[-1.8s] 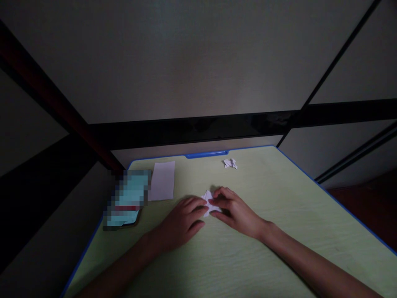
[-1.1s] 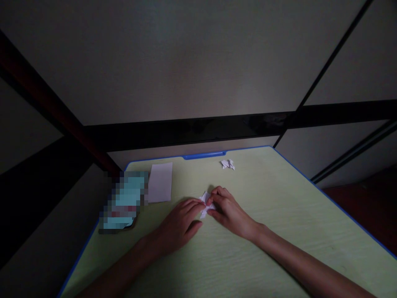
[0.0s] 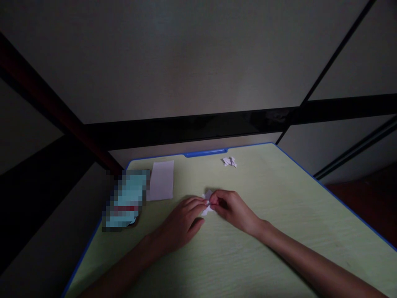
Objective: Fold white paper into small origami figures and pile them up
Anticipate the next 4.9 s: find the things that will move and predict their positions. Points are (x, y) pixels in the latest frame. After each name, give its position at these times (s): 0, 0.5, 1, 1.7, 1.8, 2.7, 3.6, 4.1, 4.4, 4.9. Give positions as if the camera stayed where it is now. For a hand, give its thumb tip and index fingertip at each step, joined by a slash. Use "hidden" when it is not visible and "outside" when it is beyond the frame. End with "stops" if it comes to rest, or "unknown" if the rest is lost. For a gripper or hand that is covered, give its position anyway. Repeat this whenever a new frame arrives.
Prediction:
left hand: (203, 220)/(213, 207) (203, 221)/(214, 209) (207, 216)/(212, 210) (207, 208)/(212, 210) (207, 209)/(212, 210) (208, 207)/(211, 209) (205, 198)/(207, 203) (204, 197)/(205, 201) stops
right hand: (213, 207)/(211, 208) (213, 212)/(209, 213) (213, 210)/(211, 212) (214, 211)/(206, 211) (214, 210)/(207, 211) (213, 208)/(209, 210) (208, 200)/(206, 207) (207, 197)/(206, 202) (207, 197)/(207, 201) (209, 200)/(207, 201)

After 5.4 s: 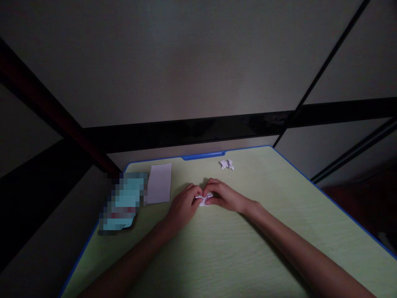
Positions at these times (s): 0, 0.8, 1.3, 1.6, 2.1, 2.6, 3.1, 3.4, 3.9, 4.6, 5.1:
left hand: (200, 199)/(203, 199) (202, 205)/(198, 198) (200, 205)/(200, 197) (200, 204)/(201, 198) (201, 200)/(201, 201) (201, 200)/(202, 201) (202, 200)/(204, 203) (203, 200)/(204, 203) (201, 200)/(205, 204) (203, 204)/(199, 213) (198, 222)/(205, 216)
right hand: (204, 203)/(204, 200) (207, 202)/(210, 192) (206, 203)/(205, 197) (207, 202)/(207, 200) (208, 200)/(207, 201) (208, 199)/(207, 201) (208, 199)/(207, 202) (206, 200)/(206, 204) (207, 199)/(205, 203) (210, 206)/(210, 208) (211, 218)/(206, 215)

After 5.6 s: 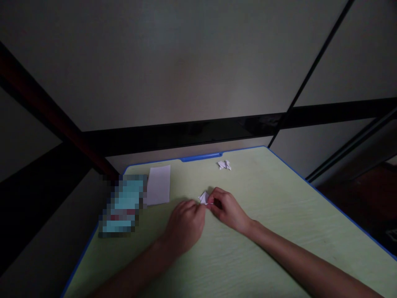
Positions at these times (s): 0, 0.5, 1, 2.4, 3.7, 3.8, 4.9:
white origami figure: (205, 199) (203, 196) (204, 193) stops
left hand: (199, 211)/(203, 213) (202, 204)/(199, 203) (203, 201)/(205, 199) (202, 199)/(203, 198) (201, 199)/(196, 200) (202, 198)/(197, 197) (204, 198)/(203, 209)
right hand: (209, 205)/(209, 207) (208, 202)/(206, 204) (208, 200)/(208, 200) (205, 198)/(208, 198) (202, 198)/(205, 204) (203, 197)/(205, 205) (207, 196)/(209, 209)

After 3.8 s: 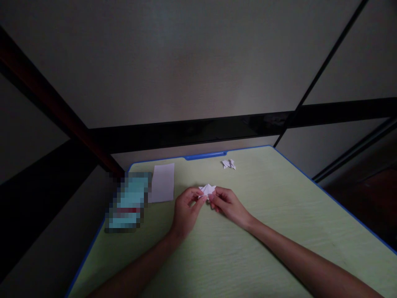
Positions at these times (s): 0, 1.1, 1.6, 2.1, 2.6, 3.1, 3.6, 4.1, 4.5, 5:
white origami figure: (207, 191) (209, 191) (205, 197) (209, 195) (209, 195) (205, 193) (206, 193) (205, 193) (208, 192) (242, 157)
left hand: (207, 197)/(202, 196) (209, 197)/(208, 208) (205, 194)/(205, 199) (207, 194)/(205, 204) (206, 194)/(203, 195) (200, 192)/(199, 183) (193, 191)/(194, 184) (193, 191)/(195, 185) (193, 191)/(196, 187) (194, 191)/(197, 189)
right hand: (208, 195)/(210, 204) (212, 195)/(214, 208) (207, 201)/(211, 206) (208, 198)/(211, 203) (209, 197)/(209, 197) (215, 195)/(214, 189) (206, 205)/(211, 187) (206, 202)/(211, 191) (211, 199)/(214, 187) (242, 161)/(246, 156)

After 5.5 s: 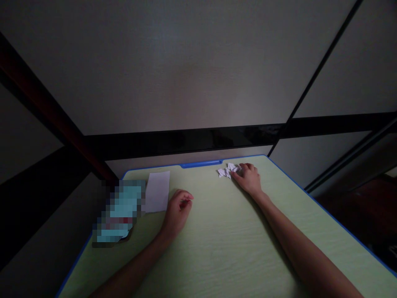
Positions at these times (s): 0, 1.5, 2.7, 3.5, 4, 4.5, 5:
left hand: (190, 202)/(193, 201) (159, 209)/(168, 191) (157, 208)/(163, 193) (156, 205)/(162, 195) (150, 210)/(166, 191) (164, 195)/(161, 179) (172, 194)/(162, 179)
right hand: (234, 171)/(239, 166) (203, 211)/(202, 215) stops

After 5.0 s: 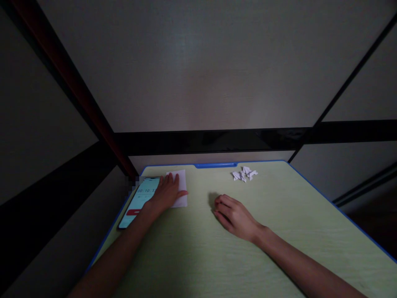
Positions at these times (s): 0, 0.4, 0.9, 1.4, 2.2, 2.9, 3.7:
white paper sheet: (176, 188) (175, 188) (175, 188) (175, 188) (174, 188) (205, 170) (220, 219)
left hand: (186, 191)/(177, 176) (186, 192)/(177, 176) (185, 191)/(176, 173) (174, 210)/(175, 198) (168, 178)/(170, 182) (185, 168)/(178, 173) unknown
right hand: (216, 212)/(216, 216) (216, 213)/(215, 217) (216, 213)/(216, 217) (215, 213)/(216, 217) (215, 213)/(215, 217) (232, 189)/(218, 188) (230, 209)/(226, 203)

